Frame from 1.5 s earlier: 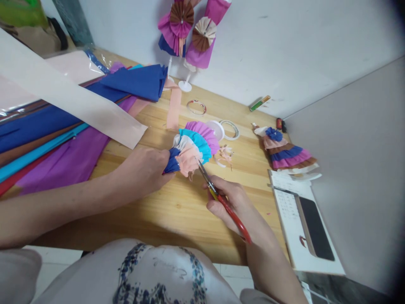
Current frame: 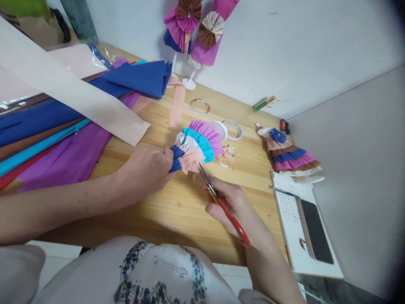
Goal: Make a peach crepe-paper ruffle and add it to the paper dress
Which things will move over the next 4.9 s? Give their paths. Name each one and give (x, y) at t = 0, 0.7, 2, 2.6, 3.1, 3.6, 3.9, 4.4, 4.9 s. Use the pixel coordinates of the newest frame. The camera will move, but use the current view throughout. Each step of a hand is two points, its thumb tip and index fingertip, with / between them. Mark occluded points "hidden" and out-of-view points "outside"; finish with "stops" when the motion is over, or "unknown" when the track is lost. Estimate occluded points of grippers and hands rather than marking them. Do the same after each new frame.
left hand: (172, 166)/(163, 161) (172, 166)/(163, 162) (169, 168)/(167, 163) (167, 168)/(166, 164) (166, 166)/(166, 161) (167, 166)/(171, 150) (163, 166)/(172, 148) (165, 166)/(173, 149) (176, 170)/(170, 170)
right hand: (207, 209)/(206, 198) (199, 202)/(201, 186) (195, 201)/(198, 185) (203, 202)/(197, 182) (199, 197)/(203, 193) (204, 209)/(199, 184) (210, 211)/(199, 187) (203, 204)/(203, 191) (204, 208)/(204, 189)

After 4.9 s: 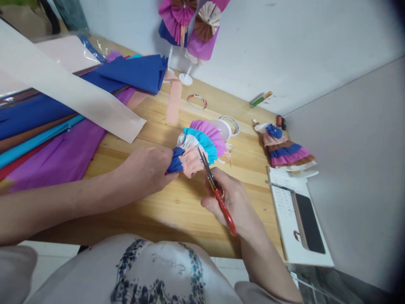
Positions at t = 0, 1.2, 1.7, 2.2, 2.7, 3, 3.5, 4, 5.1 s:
mini mannequin in tiered paper dress with brown bodice: (190, 156) (190, 158) (191, 157) (190, 157) (191, 157) (191, 157) (191, 155) (191, 156) (180, 140)
scissors with red and yellow handles: (215, 188) (212, 191) (214, 189) (214, 193) (214, 190) (213, 189) (215, 187) (214, 190) (256, 169)
left hand: (173, 167)/(168, 166) (171, 169)/(165, 168) (171, 169)/(163, 166) (173, 169)/(165, 165) (174, 170)/(165, 163) (174, 171)/(165, 163) (174, 166)/(164, 161) (173, 167)/(164, 163) (176, 156)/(170, 163)
right hand: (201, 204)/(201, 185) (191, 197)/(198, 180) (193, 192)/(199, 180) (194, 203)/(199, 180) (193, 194)/(200, 181) (192, 193)/(201, 181) (196, 197)/(203, 187) (201, 201)/(199, 186) (264, 162)/(239, 163)

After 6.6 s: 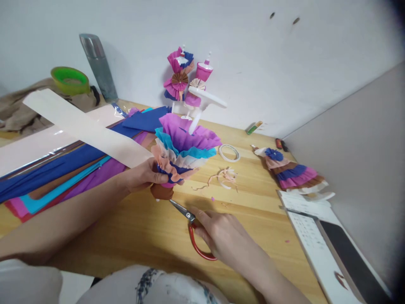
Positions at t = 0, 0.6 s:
mini mannequin in tiered paper dress with brown bodice: (175, 159) (185, 168)
scissors with red and yellow handles: (195, 224) (201, 239)
left hand: (170, 180)/(167, 172) (179, 181)/(186, 186)
right hand: (201, 226)/(190, 210) (191, 222)/(179, 206)

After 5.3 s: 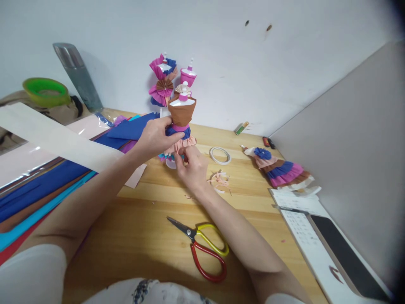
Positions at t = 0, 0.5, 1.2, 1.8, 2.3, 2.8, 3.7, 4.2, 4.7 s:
left hand: (181, 135)/(180, 131) (181, 135)/(180, 130) (179, 138)/(178, 131) (182, 150)/(190, 150) (181, 148)/(186, 150) (183, 149)/(185, 152) (175, 133)/(180, 123) (178, 155)/(182, 150) (181, 151)/(186, 152)
right hand: (178, 152)/(179, 159) (176, 156)/(177, 162) (185, 151)/(181, 152) (189, 150)/(186, 153) (188, 148)/(186, 151) (187, 150)/(186, 153) (187, 156)/(189, 153) (184, 150)/(182, 153) (186, 151)/(184, 155)

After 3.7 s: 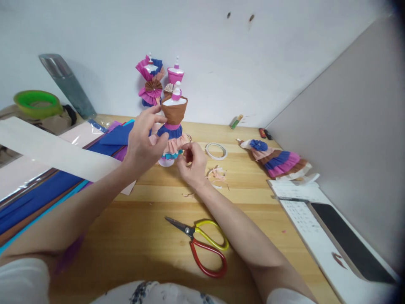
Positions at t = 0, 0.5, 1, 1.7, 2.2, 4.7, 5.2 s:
mini mannequin in tiered paper dress with brown bodice: (172, 139) (171, 137) (171, 136) (172, 135) (172, 136) (168, 139) (157, 138)
left hand: (163, 133)/(167, 123) (170, 155)/(173, 150) (173, 150)/(178, 151) (173, 149)/(176, 152) (171, 148)/(177, 149) (176, 125)/(167, 130) (160, 115)/(158, 123)
right hand: (180, 155)/(181, 152) (176, 150)/(175, 152) (178, 150)/(177, 154) (178, 149)/(176, 152) (179, 150)/(177, 154) (168, 156)/(170, 158) (195, 229)/(186, 225)

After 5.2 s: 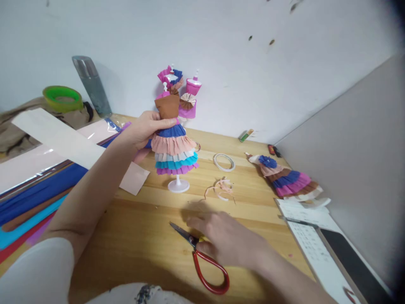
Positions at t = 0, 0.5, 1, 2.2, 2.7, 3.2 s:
mini mannequin in tiered paper dress with brown bodice: (173, 143) (175, 155) (179, 166) (181, 171) (180, 174) hidden
scissors with red and yellow handles: (200, 251) (207, 254) (235, 194) (227, 182) (224, 184) (223, 190)
left hand: (180, 122)/(175, 129) (190, 135)/(180, 140) (193, 146)/(176, 150) (197, 150)/(180, 153) (201, 157)/(183, 152) unknown
right hand: (200, 238)/(191, 233) (224, 272)/(194, 242) (230, 192)/(222, 183) (229, 175)/(216, 172) (228, 178)/(214, 175) (224, 187)/(211, 181)

